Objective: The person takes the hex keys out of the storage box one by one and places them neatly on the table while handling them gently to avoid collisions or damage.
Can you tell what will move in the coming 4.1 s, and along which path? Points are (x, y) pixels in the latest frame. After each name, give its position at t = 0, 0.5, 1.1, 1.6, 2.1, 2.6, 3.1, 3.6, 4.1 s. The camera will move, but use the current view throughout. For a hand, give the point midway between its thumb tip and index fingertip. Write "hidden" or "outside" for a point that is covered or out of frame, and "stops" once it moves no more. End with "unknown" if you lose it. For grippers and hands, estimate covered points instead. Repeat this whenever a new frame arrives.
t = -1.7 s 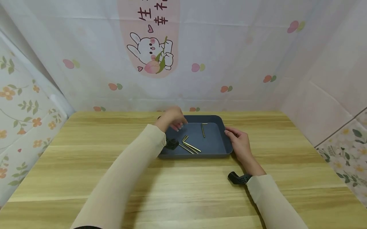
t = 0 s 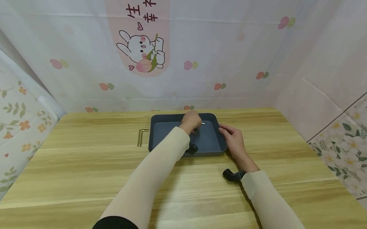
brass L-shaped hex key: (198, 128) (197, 129) (197, 129) (203, 123) (197, 122) (180, 120) (160, 122) (142, 121) (135, 127)
left hand: (200, 125) (200, 124) (200, 122) (207, 120) (205, 116) (187, 113) (166, 114) (146, 114) (138, 120)

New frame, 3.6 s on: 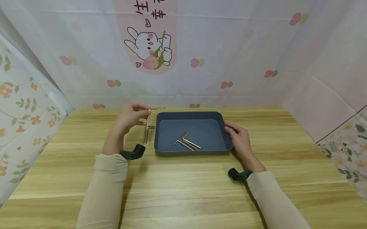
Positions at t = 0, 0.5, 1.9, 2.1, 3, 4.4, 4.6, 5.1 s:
brass L-shaped hex key: (148, 118) (141, 123) (143, 130) stops
left hand: (152, 111) (144, 118) (146, 125) (146, 125) (150, 117) (186, 139) (188, 137) (194, 133)

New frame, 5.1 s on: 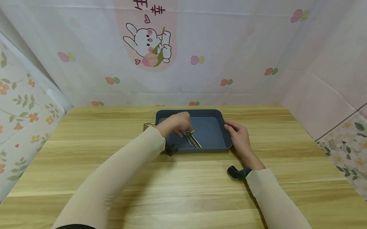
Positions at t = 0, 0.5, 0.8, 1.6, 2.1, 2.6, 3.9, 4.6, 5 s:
brass L-shaped hex key: (194, 138) (194, 139) (193, 136) (195, 130) (197, 133) (196, 133) (189, 123) (174, 115) (160, 114)
left hand: (193, 131) (196, 130) (195, 126) (199, 121) (200, 127) (197, 125) (195, 118) (179, 108) (164, 107)

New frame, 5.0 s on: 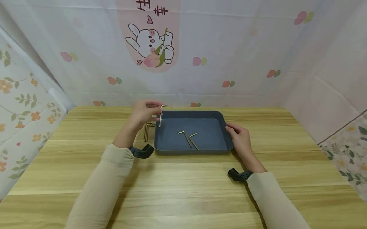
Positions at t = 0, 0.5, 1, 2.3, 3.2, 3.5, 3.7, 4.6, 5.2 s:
brass L-shaped hex key: (161, 114) (149, 119) (143, 122) (141, 128) stops
left hand: (165, 108) (152, 113) (146, 117) (145, 122) (144, 122) (144, 121) (147, 119) (183, 135) (185, 134)

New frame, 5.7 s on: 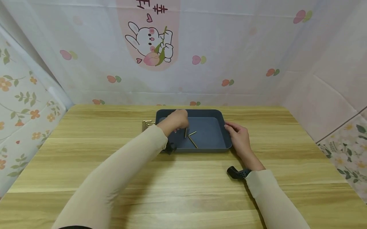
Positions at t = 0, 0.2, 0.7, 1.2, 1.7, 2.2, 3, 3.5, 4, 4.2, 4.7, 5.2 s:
brass L-shaped hex key: (186, 132) (185, 131) (185, 130) (184, 126) (185, 126) (186, 126) (186, 124) (182, 120) (178, 114) (175, 114) (164, 111) (149, 110)
left hand: (188, 126) (189, 124) (189, 121) (187, 126) (188, 125) (189, 125) (189, 122) (186, 118) (182, 114) (179, 113) (169, 106) (153, 103)

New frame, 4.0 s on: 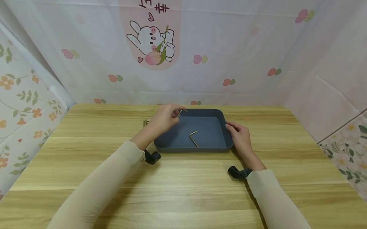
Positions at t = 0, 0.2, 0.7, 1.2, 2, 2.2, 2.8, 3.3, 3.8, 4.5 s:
brass L-shaped hex key: (179, 113) (176, 113) (166, 110) (150, 109) (140, 116) (141, 119) (141, 125) stops
left hand: (183, 113) (180, 112) (171, 105) (154, 102) (144, 109) (144, 111) (144, 118) (144, 119) (143, 120) (146, 114)

